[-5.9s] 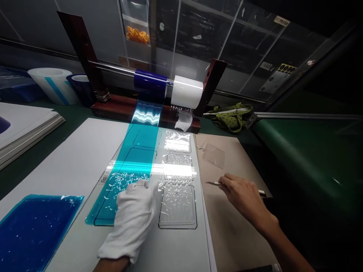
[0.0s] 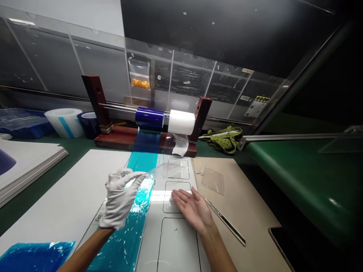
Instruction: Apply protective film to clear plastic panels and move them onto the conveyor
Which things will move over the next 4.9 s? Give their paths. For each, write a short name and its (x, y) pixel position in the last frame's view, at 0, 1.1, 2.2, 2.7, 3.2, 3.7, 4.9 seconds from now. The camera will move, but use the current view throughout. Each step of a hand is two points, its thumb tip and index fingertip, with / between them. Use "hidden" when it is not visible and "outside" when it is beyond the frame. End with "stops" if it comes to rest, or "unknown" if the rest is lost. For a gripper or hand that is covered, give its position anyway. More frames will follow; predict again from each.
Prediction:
slim metal craft knife: (226, 222) (226, 222) (226, 222) (223, 218) (220, 214) (189, 259) (185, 253)
clear protective film strip: (180, 146) (180, 146) (178, 153) (178, 179) (180, 242) (176, 220) (176, 220)
blue protective film strip: (139, 178) (139, 178) (139, 178) (139, 178) (139, 178) (139, 178) (119, 232)
clear film-covered panel: (162, 171) (140, 148) hidden hidden hidden hidden hidden
blue film-covered panel: hidden hidden hidden hidden (109, 257) (109, 257) outside
left hand: (147, 176)/(144, 174) (130, 144)/(124, 149) (170, 168)/(169, 180) (171, 213)/(167, 231) outside outside outside
right hand: (192, 184)/(180, 187) (198, 178)/(187, 177) (202, 178)/(188, 176) (232, 198)/(213, 192) (226, 225)/(226, 223) (196, 266)/(198, 268) outside/(182, 260)

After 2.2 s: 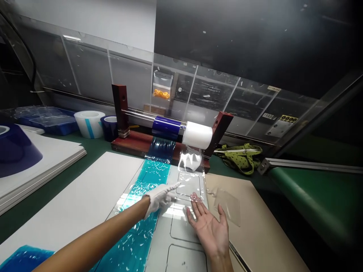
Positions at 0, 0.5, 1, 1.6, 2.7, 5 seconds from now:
slim metal craft knife: (239, 258) (237, 254) (235, 250) outside outside hidden
clear protective film strip: (190, 166) (191, 199) outside (185, 252) stops
blue protective film strip: (146, 185) (146, 185) (146, 185) (146, 185) (142, 233) (131, 211)
left hand: (182, 184)/(180, 196) (184, 245)/(177, 267) outside outside outside outside
right hand: (217, 201)/(200, 196) (256, 237)/(230, 222) (244, 269)/(243, 265) outside outside unknown

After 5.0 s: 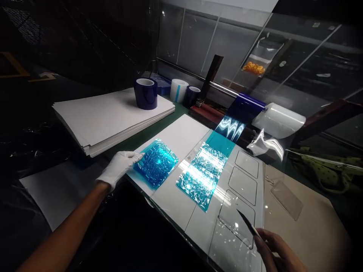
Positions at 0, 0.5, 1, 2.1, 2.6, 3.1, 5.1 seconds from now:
slim metal craft knife: hidden (233, 188) (220, 176) (221, 208) (258, 240) outside outside
blue film-covered panel: (197, 185) (197, 185) (197, 185) (198, 183) (158, 164) (156, 162) (156, 162)
clear plastic panel with sprue: (286, 199) (286, 199) (286, 199) (286, 199) (286, 199) (286, 199) (310, 198)
left hand: (147, 153)/(145, 158) (183, 163)/(187, 163) (183, 164)/(189, 163) (190, 189)/(205, 176) (148, 165)/(162, 161) (211, 266)/(227, 230) outside/(261, 202)

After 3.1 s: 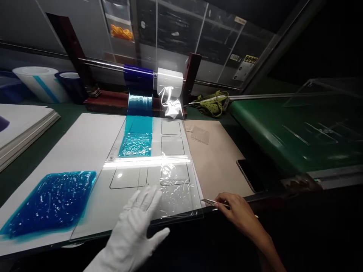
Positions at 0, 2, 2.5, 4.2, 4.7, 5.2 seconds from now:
slim metal craft knife: (221, 204) (219, 170) (219, 170) (219, 170) (219, 170) (222, 167)
clear plastic panel with sprue: (200, 134) (201, 129) (203, 186) hidden hidden (154, 259)
left hand: (165, 225)/(162, 192) (188, 195)/(154, 159) (199, 202)/(192, 162) unknown
right hand: (216, 202)/(216, 207) (209, 119)/(205, 125) (237, 174)/(219, 171) unknown

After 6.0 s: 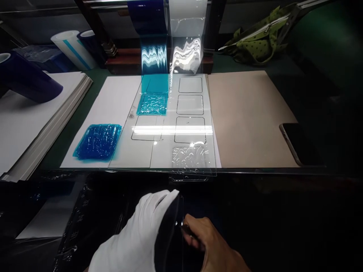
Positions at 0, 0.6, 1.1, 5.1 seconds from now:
slim metal craft knife: (185, 228) (188, 239) (220, 229) hidden
clear plastic panel with sprue: (170, 234) (175, 237) (171, 227) hidden
left hand: (172, 258)/(179, 193) (176, 245)/(183, 196) (178, 257)/(173, 184) unknown
right hand: outside/(188, 251) outside/(193, 258) outside/(212, 240) unknown

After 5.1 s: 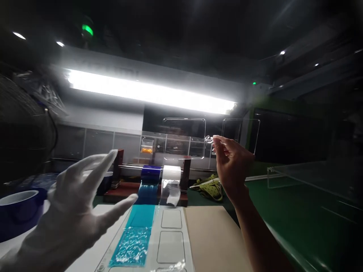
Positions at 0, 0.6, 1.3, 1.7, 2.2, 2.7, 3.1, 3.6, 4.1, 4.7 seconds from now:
joined pair of clear plastic panels: (211, 139) (174, 141) (140, 143) (152, 192) (177, 133) (189, 127) (174, 217) outside outside outside
left hand: (132, 191)/(113, 148) (157, 169)/(125, 108) (123, 171)/(90, 122) (128, 210)/(121, 170) (162, 157)/(138, 114) (173, 148)/(146, 100) (151, 224)/(156, 184) outside/(143, 239) outside/(151, 252) outside/(155, 257)
right hand: (214, 139)/(212, 139) (170, 145)/(170, 146) (200, 179)/(212, 161) (188, 218)/(204, 175) (204, 173)/(243, 125) (220, 171)/(283, 125) (216, 243)/(239, 191) outside/(191, 234) outside/(187, 244) outside/(196, 254)

